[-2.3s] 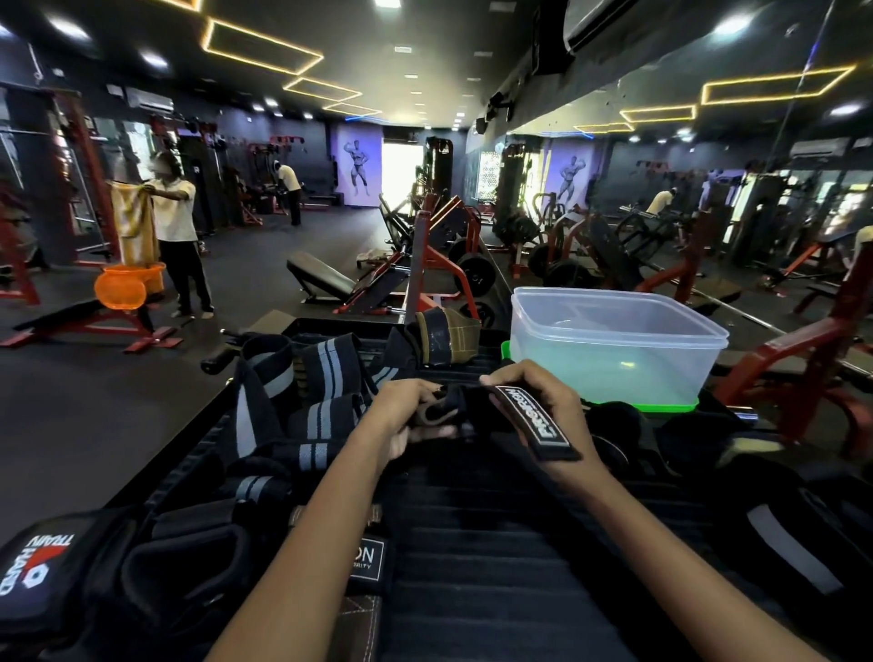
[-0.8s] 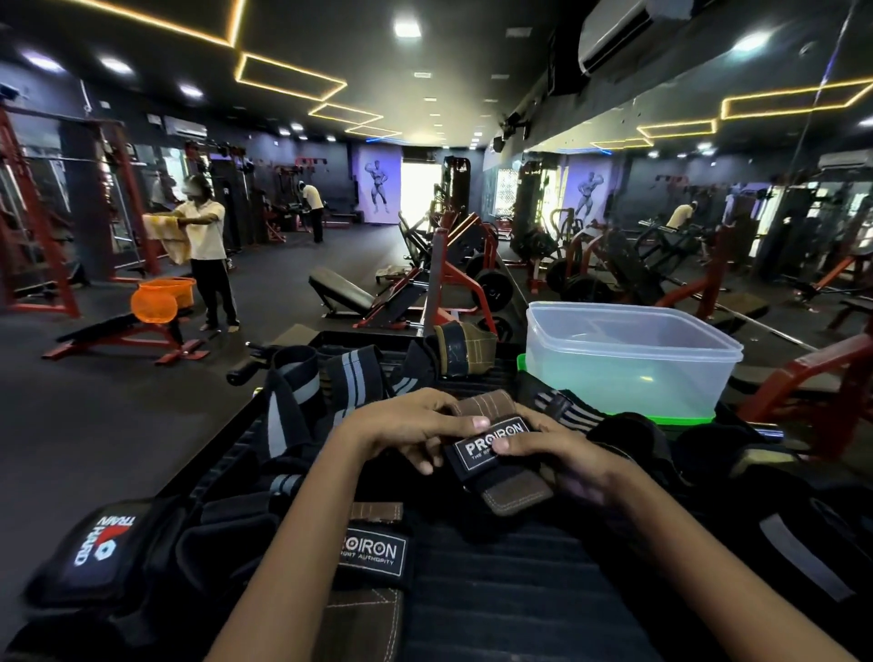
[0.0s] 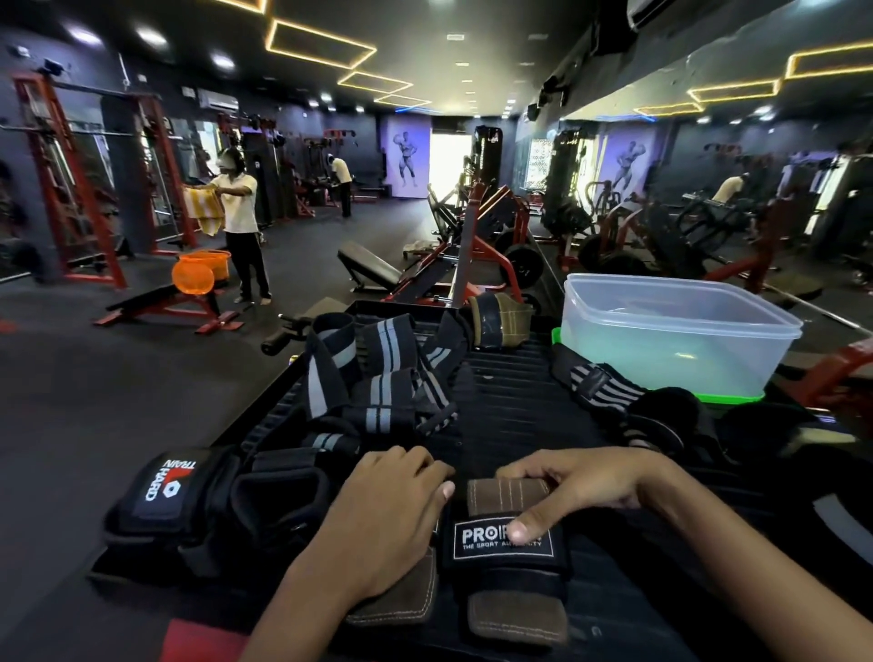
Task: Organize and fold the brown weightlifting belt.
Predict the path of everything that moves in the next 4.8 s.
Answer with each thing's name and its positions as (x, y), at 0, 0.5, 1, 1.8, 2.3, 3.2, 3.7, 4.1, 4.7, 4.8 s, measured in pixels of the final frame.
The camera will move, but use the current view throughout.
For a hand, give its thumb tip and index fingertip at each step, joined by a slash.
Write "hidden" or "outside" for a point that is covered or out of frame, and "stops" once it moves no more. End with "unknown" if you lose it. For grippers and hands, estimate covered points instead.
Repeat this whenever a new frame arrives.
brown PROIRON lifting grip: (510, 557) (504, 535) stops
olive-brown leather grip with black strap: (498, 321) (498, 321) (498, 321) (491, 316) (550, 386) (565, 399) (517, 375) (521, 368) (457, 368) (457, 368)
olive-brown leather grip with black strap: (777, 434) (777, 434) (777, 434) (777, 434) (777, 434) (755, 431) (640, 395) (630, 302) (552, 388) (547, 384)
black wrap with wide grey stripe: (832, 519) (832, 519) (832, 519) (832, 519) (832, 519) (832, 519) (832, 519) (728, 475) (715, 496) (715, 496)
left hand: (448, 480)/(461, 470) (494, 397)/(490, 377) (499, 407)/(493, 380) (490, 376)/(481, 339) (554, 422)/(558, 350) (560, 430)/(557, 370) (509, 406)/(509, 340) (536, 404)/(520, 338) (550, 352)/(535, 350) (541, 350)/(526, 353)
right hand: (509, 536)/(490, 518) (494, 403)/(502, 402) (507, 365)/(524, 346) (488, 338)/(515, 301) (548, 427)/(528, 371) (794, 454)/(784, 414) (694, 368)/(690, 364) (710, 282)/(703, 283) (590, 367)/(590, 352) (611, 420)/(595, 380)

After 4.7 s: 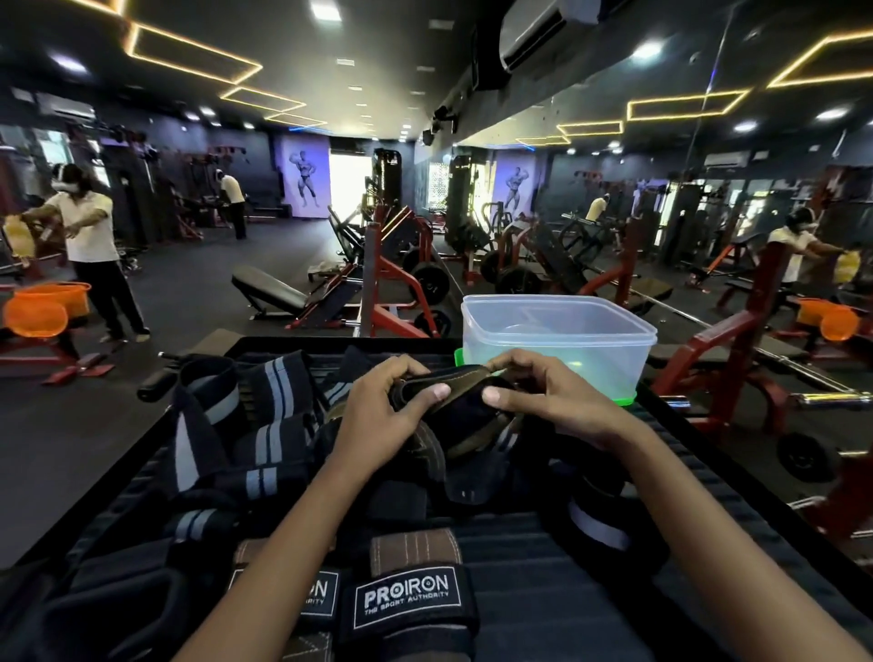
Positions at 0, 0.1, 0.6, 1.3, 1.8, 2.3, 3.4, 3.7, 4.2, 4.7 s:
olive-brown leather grip with black strap: (454, 416) (450, 412) (452, 432) (463, 445) (433, 440) (429, 448) (443, 456) (454, 450) (475, 366) (458, 400)
black wrap with wide grey stripe: (603, 512) (603, 512) (638, 481) (620, 474) (641, 460) (665, 467) stops
black wrist wrap with thin grey stripes: (505, 444) (505, 444) (505, 444) (505, 444) (505, 444) (497, 431) (638, 418) stops
left hand: (444, 385)/(430, 383) (435, 383)/(421, 387) (442, 394)/(439, 399) (475, 423)/(476, 421) (432, 401)/(427, 407) (435, 406)/(433, 411) (439, 383)/(427, 392) (418, 370)/(423, 379) (480, 391)/(475, 394) (434, 384)/(416, 352)
right hand: (482, 398)/(482, 381) (506, 449)/(491, 407) (632, 426)/(619, 422) (636, 416)/(627, 405) (644, 431)/(656, 409) (481, 444)/(471, 410) (437, 449)/(445, 440) (477, 407)/(475, 418) (469, 390)/(472, 377) (493, 374)/(509, 355)

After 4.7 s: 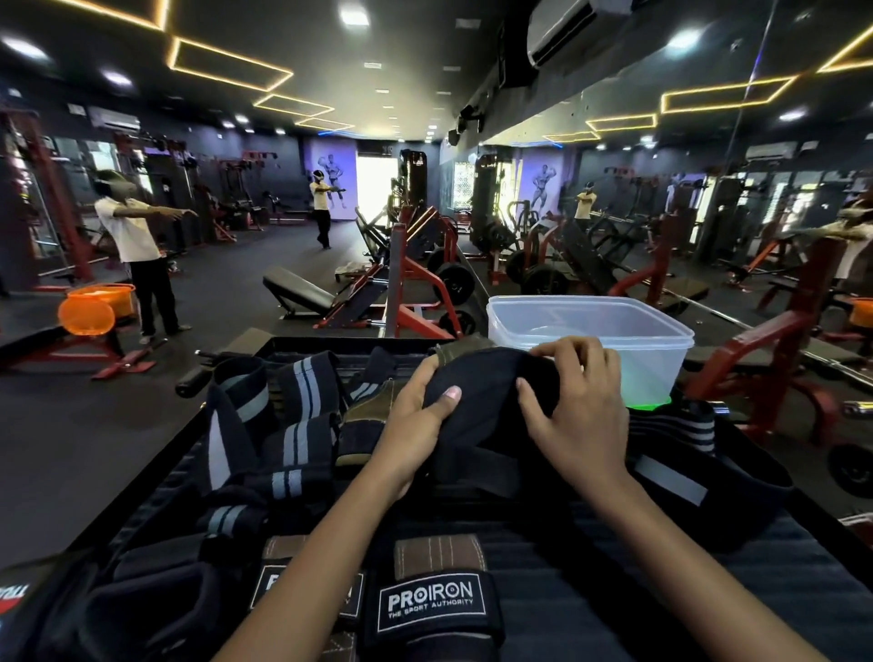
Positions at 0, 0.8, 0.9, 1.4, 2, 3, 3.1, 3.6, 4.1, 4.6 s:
olive-brown leather grip with black strap: (484, 403) (497, 429) (497, 418) (498, 403) (475, 441) (488, 427) (487, 427) (483, 428) (486, 422) (485, 420)
left hand: (460, 386)/(442, 354) (449, 403)/(484, 404) (449, 399)/(482, 396) (425, 384)/(426, 363) (448, 465)/(462, 427) (483, 411)/(451, 429) (475, 405)/(445, 425) (467, 395)/(443, 419) (463, 387)/(447, 418) (470, 391)/(451, 418)
right hand: (520, 377)/(537, 358) (530, 416)/(510, 411) (538, 408)/(514, 402) (548, 394)/(522, 385) (507, 477)/(497, 410) (526, 408)/(518, 401) (527, 406)/(509, 405) (511, 413)/(506, 400) (520, 421)/(503, 385) (530, 406)/(516, 401)

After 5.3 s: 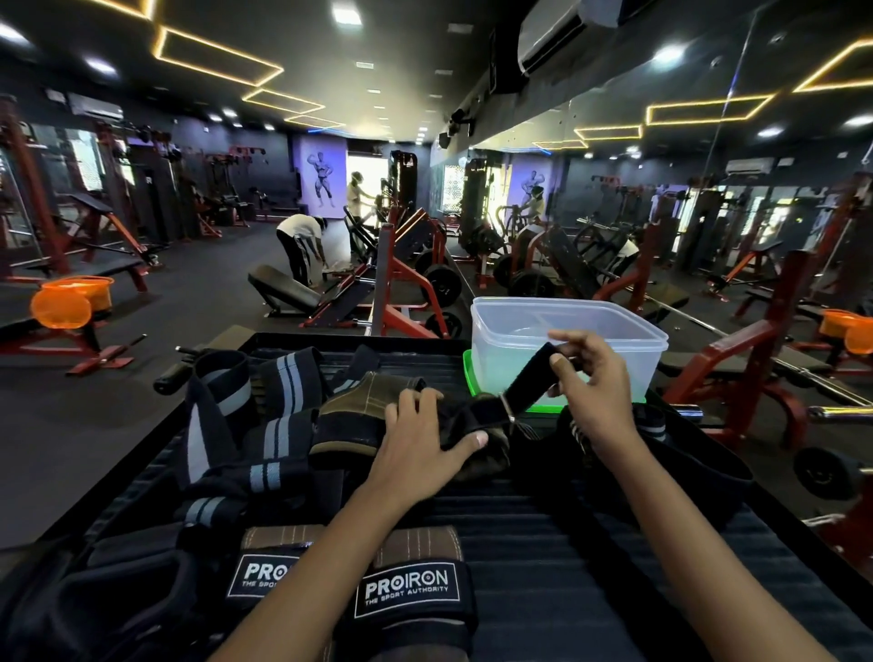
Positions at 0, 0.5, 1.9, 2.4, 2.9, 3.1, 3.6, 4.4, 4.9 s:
olive-brown leather grip with black strap: (477, 434) (480, 437) (430, 369) (420, 367) (407, 367) (409, 370) (457, 397) (488, 426) (486, 426)
left hand: (480, 433)/(447, 398) (462, 466)/(441, 417) (412, 388)/(404, 372) (403, 397)/(403, 374) (385, 393)/(375, 340) (386, 401)/(376, 337) (410, 419)/(431, 354) (450, 432)/(484, 408) (451, 424)/(462, 399)
right hand: (558, 358)/(548, 339) (520, 412)/(528, 400) (535, 358)/(537, 360) (544, 348)/(545, 347) (551, 336)/(551, 336) (539, 338)/(544, 338) (492, 365)/(505, 382) (517, 357)/(517, 344) (506, 380)/(498, 395)

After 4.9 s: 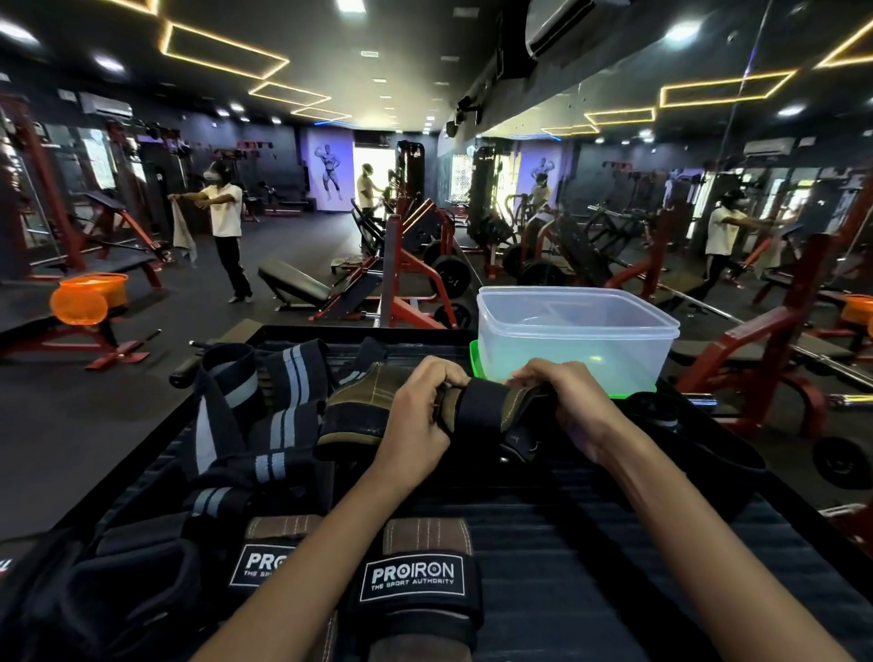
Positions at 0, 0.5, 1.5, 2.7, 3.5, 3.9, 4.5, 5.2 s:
olive-brown leather grip with black strap: (360, 411) (360, 411) (390, 408) (429, 411) (445, 388) (421, 404) (425, 411) (415, 387)
olive-brown leather grip with black strap: (491, 416) (474, 375) (529, 532) (562, 593) stops
left hand: (455, 414)/(465, 389) (430, 419)/(443, 357) (402, 407)/(363, 381) (440, 403)/(416, 394) (493, 446)/(455, 371) (436, 404)/(421, 370) (425, 386)/(429, 392) (383, 349)/(414, 352)
right hand: (511, 369)/(502, 384) (476, 407)/(474, 381) (538, 529)/(522, 519) (462, 409)/(470, 385) (452, 377)/(453, 370) (479, 367)/(494, 328) (470, 393)/(466, 366) (496, 350)/(495, 402)

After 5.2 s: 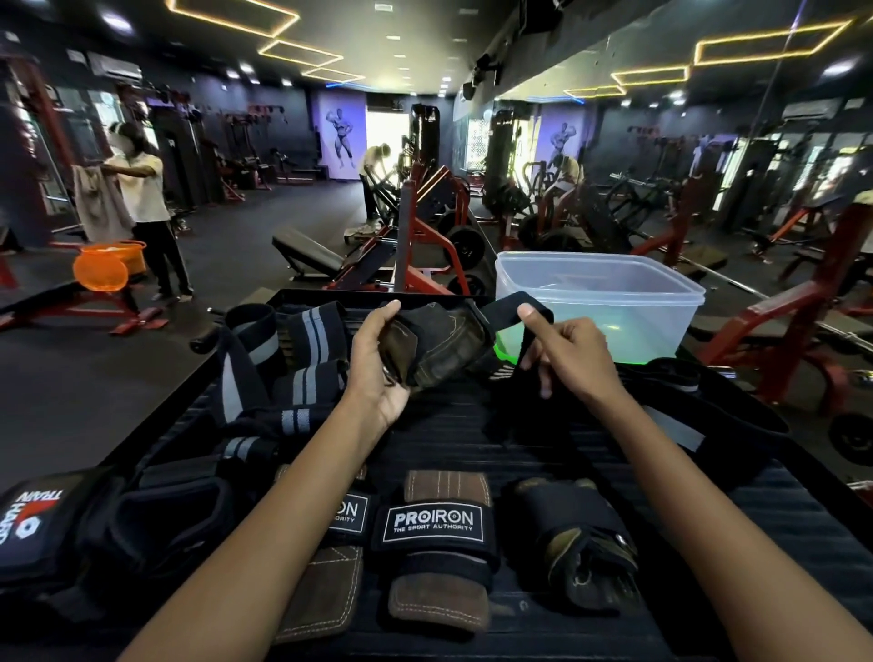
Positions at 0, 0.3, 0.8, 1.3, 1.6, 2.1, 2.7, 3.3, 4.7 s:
olive-brown leather grip with black strap: (436, 344) (466, 360) (452, 387) (465, 388) (466, 388) (466, 387) (465, 369) (469, 374) (483, 306)
left hand: (402, 308)/(433, 313) (459, 339)/(450, 332) (479, 397)/(443, 343) (465, 395)/(456, 353) (475, 395)/(466, 360) (478, 407)/(458, 358) (487, 400)/(472, 348) (475, 397)/(467, 349) (470, 350)/(458, 302)
right hand: (516, 311)/(514, 364) (554, 298)/(563, 287) (507, 313)/(500, 329) (491, 349)/(506, 365) (482, 354)/(498, 366) (471, 363)/(487, 375) (468, 353)/(458, 339) (553, 297)/(553, 317) (513, 313)/(473, 317)

